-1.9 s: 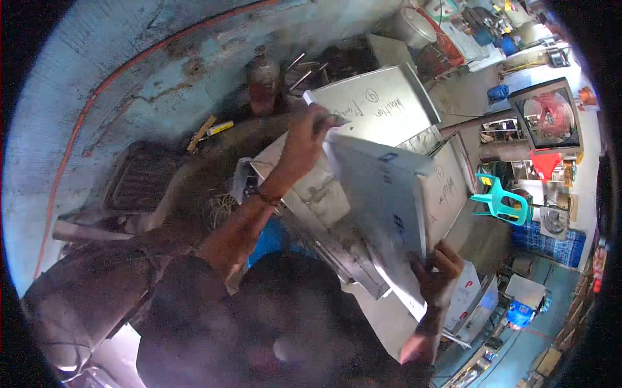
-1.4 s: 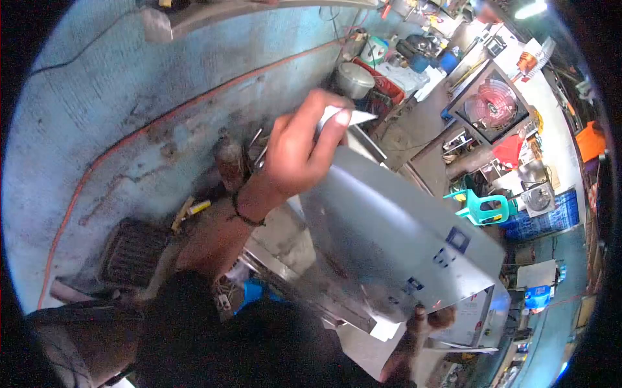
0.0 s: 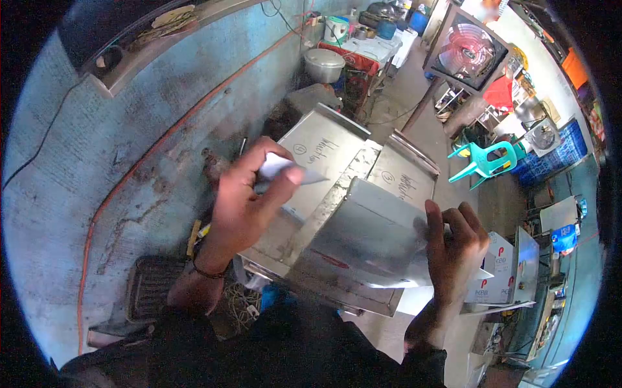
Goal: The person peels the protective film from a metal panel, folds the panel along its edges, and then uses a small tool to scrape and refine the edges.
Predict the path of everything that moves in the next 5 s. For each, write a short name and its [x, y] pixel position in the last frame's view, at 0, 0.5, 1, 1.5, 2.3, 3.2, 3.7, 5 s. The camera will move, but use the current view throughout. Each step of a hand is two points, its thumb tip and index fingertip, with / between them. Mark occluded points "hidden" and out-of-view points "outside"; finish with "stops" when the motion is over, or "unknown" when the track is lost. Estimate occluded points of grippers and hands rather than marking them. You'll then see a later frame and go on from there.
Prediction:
folded metal panel with protective film: [364, 238] [373, 235] [381, 244] [383, 250] [384, 251] [388, 250] [387, 248] [394, 245]
small pointed metal scraper: [290, 173] [316, 207] [319, 205] [321, 216] [325, 216] [330, 213] [324, 210] [327, 206]
left hand: [294, 166]/[288, 167] [312, 200]/[308, 200] [322, 206]/[317, 195] [324, 221]/[318, 210] [327, 220]/[323, 213] [334, 217]/[327, 205] [326, 213]/[322, 206] [330, 206]/[325, 198]
right hand: [432, 206]/[443, 228] [434, 207]/[443, 227] [440, 213]/[446, 233] [442, 220]/[445, 239] [439, 221]/[444, 242] [441, 219]/[446, 239] [441, 217]/[446, 236] [443, 212]/[449, 233]

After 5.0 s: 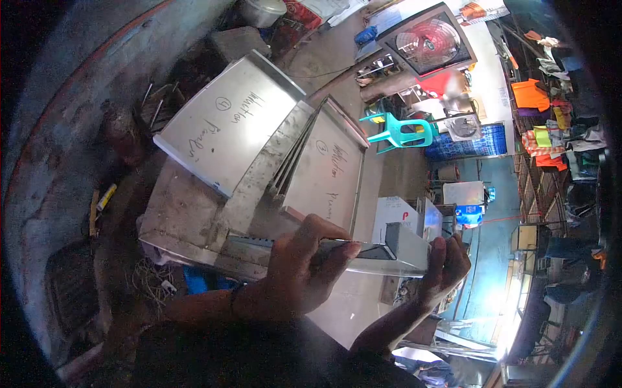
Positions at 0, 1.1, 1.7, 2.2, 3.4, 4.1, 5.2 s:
small pointed metal scraper: [348, 245] [366, 237] [352, 240] [348, 245] [348, 242] [348, 240] [350, 235]
left hand: [355, 247]/[342, 232] [373, 237]/[359, 225] [362, 241]/[348, 231] [356, 245]/[338, 235] [354, 241]/[343, 240] [362, 240]/[345, 235] [362, 233]/[348, 234]

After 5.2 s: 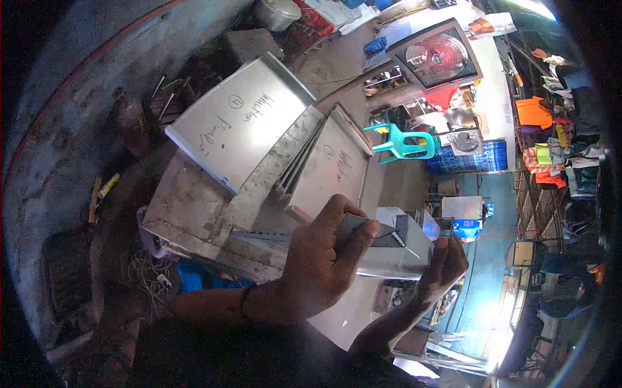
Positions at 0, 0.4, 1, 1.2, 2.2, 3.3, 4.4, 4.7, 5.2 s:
small pointed metal scraper: [363, 227] [365, 225] [370, 227] [364, 232] [367, 202] [375, 216] [374, 213] [373, 207] [373, 212]
left hand: [375, 225]/[360, 226] [376, 224]/[360, 226] [379, 228]/[363, 221] [374, 232]/[356, 225] [376, 203]/[363, 201] [375, 225]/[371, 211] [373, 218]/[369, 210] [374, 213]/[369, 205] [376, 221]/[369, 209]

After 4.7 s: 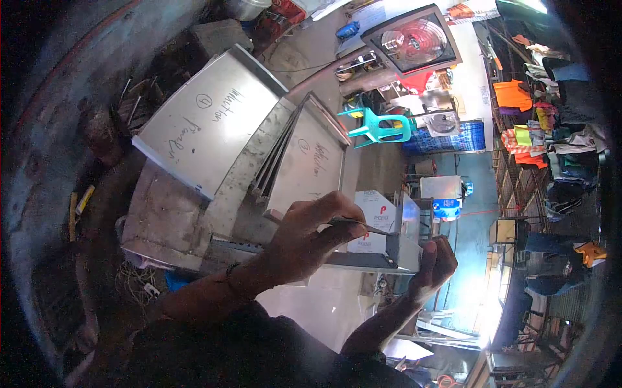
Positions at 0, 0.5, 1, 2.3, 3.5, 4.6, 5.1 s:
small pointed metal scraper: [360, 225] [360, 231] [361, 230] [361, 232] [357, 222] [366, 206] [371, 210]
left hand: [361, 233]/[355, 222] [364, 241]/[356, 227] [363, 239]/[355, 227] [365, 239]/[354, 226] [362, 229]/[353, 217] [367, 219]/[361, 208] [367, 222]/[365, 208]

